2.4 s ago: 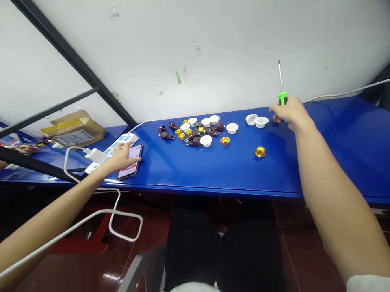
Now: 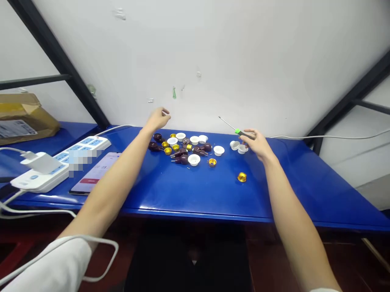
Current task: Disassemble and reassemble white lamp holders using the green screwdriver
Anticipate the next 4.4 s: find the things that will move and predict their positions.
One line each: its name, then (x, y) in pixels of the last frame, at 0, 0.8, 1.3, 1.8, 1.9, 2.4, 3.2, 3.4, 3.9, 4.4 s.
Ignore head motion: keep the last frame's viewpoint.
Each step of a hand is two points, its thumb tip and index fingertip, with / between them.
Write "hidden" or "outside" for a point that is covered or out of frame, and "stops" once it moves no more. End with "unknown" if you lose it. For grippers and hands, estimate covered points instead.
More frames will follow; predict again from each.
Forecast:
green-handled screwdriver: (238, 131) (232, 136) (230, 137) stops
brown lamp holder plug base: (158, 137) hidden hidden (162, 138) (163, 138) (165, 127) (172, 138) (173, 139) (175, 141) (176, 141)
left hand: (168, 122)/(168, 117) (162, 140)/(164, 135) (166, 140)/(165, 134) (166, 144)/(165, 135) (166, 143)/(164, 134) (168, 125)/(164, 121) (178, 129)/(180, 130) (179, 131)/(181, 132) (182, 135)/(183, 135) (182, 135)/(184, 135)
right hand: (237, 138)/(243, 132) (233, 137)/(239, 136) (233, 138)/(238, 136) stops

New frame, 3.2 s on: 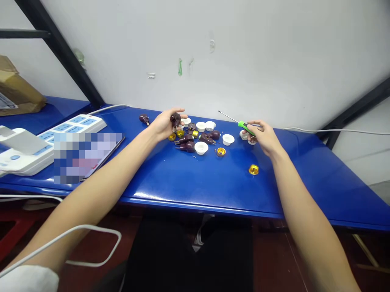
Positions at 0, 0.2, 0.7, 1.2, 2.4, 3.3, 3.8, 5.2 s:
green-handled screwdriver: (241, 124) (241, 123) (241, 123) (242, 124) (256, 123) (244, 136) (238, 143) (238, 140)
brown lamp holder plug base: (175, 121) (177, 121) (178, 124) (179, 124) (180, 125) (183, 133) (183, 125) (194, 127)
left hand: (183, 110)/(185, 111) (184, 112)/(186, 113) (187, 117)/(188, 117) (188, 117)/(189, 118) (186, 118)/(189, 116) (189, 126)/(191, 122) (190, 123)/(191, 118) (195, 117)/(201, 115)

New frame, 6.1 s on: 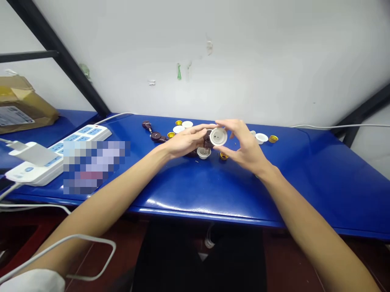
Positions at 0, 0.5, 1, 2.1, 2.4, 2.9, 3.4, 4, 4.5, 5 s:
brown lamp holder plug base: (208, 140) (208, 144) (209, 145) (206, 141) (206, 142) (207, 145) (210, 148) (213, 151) (214, 153) (214, 155)
white lamp holder cup: (218, 136) (216, 138) (216, 139) (207, 131) (208, 132) (210, 136) (215, 139) (216, 140) (218, 142) (219, 144)
gold threaded socket shell: (224, 156) (224, 156) (224, 156) (225, 154) (225, 153) (220, 136) (217, 139) (216, 140) (218, 142) (219, 144)
left hand: (209, 130)/(219, 128) (213, 133)/(219, 133) (212, 126)/(220, 135) (207, 123)/(213, 126) (209, 124)/(215, 127) (212, 126)/(219, 129) (216, 131)/(224, 133) (217, 132)/(222, 136) (217, 134)/(222, 139) (219, 137)/(224, 138)
right hand: (216, 146)/(212, 124) (213, 147)/(207, 127) (213, 148)/(206, 128) (223, 158)/(220, 150) (224, 158)/(222, 152) (219, 145)/(218, 135) (216, 146)/(212, 135) (215, 151)/(211, 130) (216, 148)/(209, 137) (216, 150)/(210, 141)

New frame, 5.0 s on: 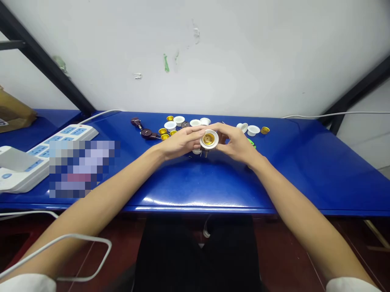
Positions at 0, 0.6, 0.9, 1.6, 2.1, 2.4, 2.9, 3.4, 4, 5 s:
brown lamp holder plug base: (205, 150) (206, 149) (207, 148) (208, 150) (208, 150) (208, 149) (210, 148) (218, 147) (217, 148) hidden
white lamp holder cup: (209, 139) (210, 138) (211, 136) (212, 138) (212, 139) (211, 137) (214, 136) stops
gold threaded socket shell: (209, 139) (210, 138) (211, 136) (211, 138) (212, 139) (211, 137) (214, 136) (220, 135) (218, 137) (217, 136)
left hand: (209, 132)/(215, 133) (209, 130)/(216, 132) (208, 129)/(216, 131) (209, 133)/(217, 131) (208, 132)/(218, 132) (208, 129)/(217, 135) (209, 130)/(220, 129) (213, 147)/(216, 139) (211, 146)/(214, 140) (213, 145)/(219, 141)
right hand: (207, 145)/(201, 136) (211, 142)/(203, 136) (211, 142)/(204, 134) (206, 150)/(201, 134) (206, 149)/(201, 138) (206, 149)/(201, 135) (209, 147)/(205, 140) (215, 145)/(213, 140) (213, 144)/(209, 141) (214, 140)/(213, 141)

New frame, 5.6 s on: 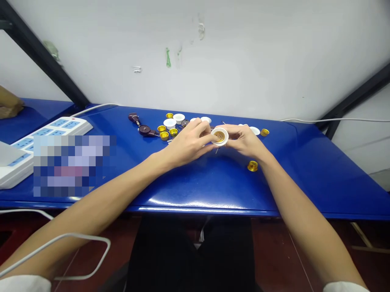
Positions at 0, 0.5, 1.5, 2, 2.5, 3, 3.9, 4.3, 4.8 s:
left hand: (215, 146)/(214, 140) (215, 145)/(219, 143) (218, 150)/(221, 131) (215, 148)/(214, 143) (215, 149)/(214, 144) (215, 150)/(214, 145) (210, 140)/(216, 136) (216, 149)/(217, 146) (215, 150)/(215, 144)

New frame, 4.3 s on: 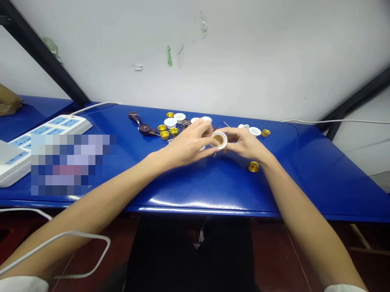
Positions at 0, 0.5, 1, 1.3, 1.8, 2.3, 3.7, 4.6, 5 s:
brown lamp holder plug base: (218, 152) (218, 152) (218, 152) (218, 152) (217, 151) (217, 151) (214, 160) stops
white lamp holder cup: (219, 140) (218, 142) (218, 141) (218, 141) (218, 140) (218, 140) (214, 150) stops
gold threaded socket shell: (219, 140) (218, 142) (218, 140) (218, 141) (218, 140) (218, 140) (214, 150) stops
left hand: (217, 149)/(218, 146) (216, 150)/(216, 144) (215, 149)/(215, 144) (218, 150)/(217, 147) (215, 147)/(216, 147) (215, 148)/(217, 145) (217, 160)/(217, 146) (215, 161)/(220, 148) (215, 162)/(219, 148)
right hand: (216, 149)/(209, 137) (218, 148)/(209, 138) (218, 148)/(209, 138) (219, 148)/(209, 140) (220, 147)/(209, 136) (218, 147)/(209, 137) (214, 160)/(204, 148) stops

